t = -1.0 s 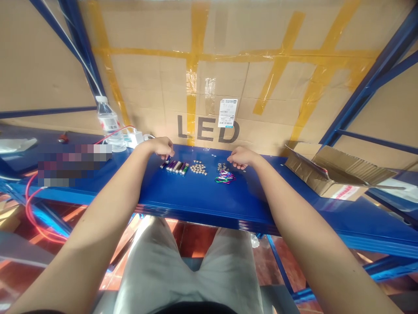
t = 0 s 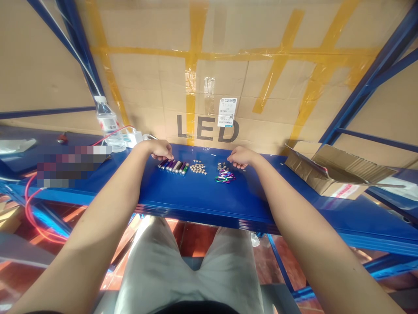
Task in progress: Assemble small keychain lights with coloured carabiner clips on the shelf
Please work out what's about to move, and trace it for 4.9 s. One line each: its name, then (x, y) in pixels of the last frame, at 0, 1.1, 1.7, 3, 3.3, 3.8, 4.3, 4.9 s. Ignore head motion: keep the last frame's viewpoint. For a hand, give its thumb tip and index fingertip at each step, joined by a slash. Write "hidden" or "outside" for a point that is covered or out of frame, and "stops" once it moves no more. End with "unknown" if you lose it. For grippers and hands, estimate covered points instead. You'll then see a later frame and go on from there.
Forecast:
green keychain light tube: (185, 168) (185, 168) (185, 168) (185, 167) (194, 159) (208, 146) (210, 149) (212, 151)
left hand: (173, 161)/(167, 158) (169, 153)/(164, 156) (171, 156)/(166, 156) (183, 176)/(193, 165) (191, 164)/(193, 157) (211, 158)/(213, 144) (192, 158)/(197, 158) (194, 163)/(193, 161)
right hand: (228, 161)/(231, 162) (231, 160)/(233, 162) (227, 163)/(231, 163) (225, 164)/(228, 164) (228, 160)/(229, 161) (207, 150)/(208, 154) unknown

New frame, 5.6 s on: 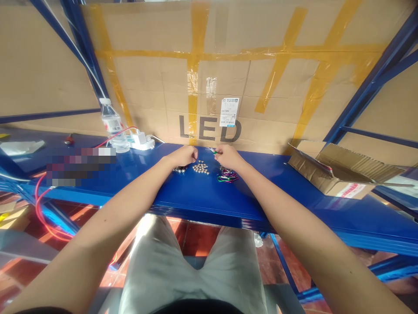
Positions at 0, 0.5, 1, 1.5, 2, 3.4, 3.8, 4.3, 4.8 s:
left hand: (193, 162)/(196, 162) (208, 150)/(208, 149) (209, 151)/(211, 149) (208, 151)/(212, 151) (205, 150)/(211, 149) (196, 162)/(197, 162) (191, 161)/(196, 163) (195, 160)/(197, 161) (207, 154)/(209, 156)

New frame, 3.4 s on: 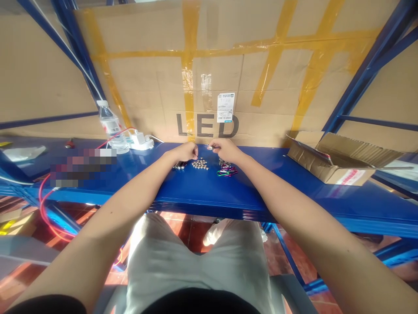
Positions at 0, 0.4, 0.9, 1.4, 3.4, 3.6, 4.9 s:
green keychain light tube: (210, 147) (212, 149) (211, 150) (212, 149) hidden hidden (210, 157)
left hand: (195, 160)/(197, 159) (191, 158)/(195, 161) (194, 158)/(197, 159) (206, 151)/(208, 152) (209, 151)/(212, 153) (207, 148)/(213, 149) (194, 159)/(194, 159)

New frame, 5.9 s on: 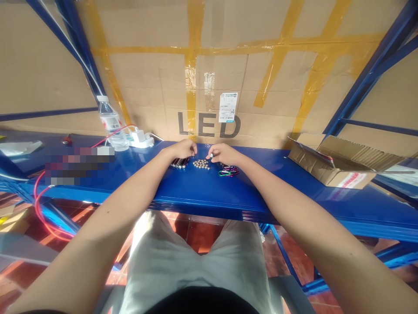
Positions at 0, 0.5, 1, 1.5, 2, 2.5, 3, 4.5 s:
green keychain light tube: (212, 154) (211, 154) (212, 152) (211, 150) (207, 145) (200, 141) (210, 144) (208, 147)
left hand: (190, 155)/(197, 156) (194, 158)/(196, 159) (209, 151)/(211, 152) (209, 152)/(211, 150) (208, 138)/(206, 138) (203, 136)/(203, 134) (210, 148)/(211, 148) (211, 147)/(212, 150)
right hand: (210, 163)/(209, 157) (210, 162)/(210, 157) (212, 157)/(211, 154) (210, 156)/(211, 153) (212, 150)/(211, 147) (227, 160)/(224, 159) (216, 143)/(217, 142) (215, 147)/(216, 149)

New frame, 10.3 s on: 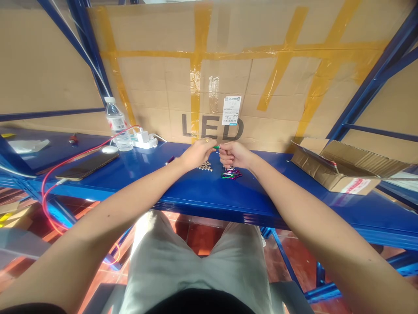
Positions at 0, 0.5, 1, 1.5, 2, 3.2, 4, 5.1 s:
right hand: (218, 147)/(226, 151) (215, 144)/(221, 151) (221, 156)/(221, 157) (217, 151)/(222, 156) (215, 142)/(221, 153) (215, 135)/(219, 144) (219, 149)/(223, 153) (217, 137)/(225, 148)

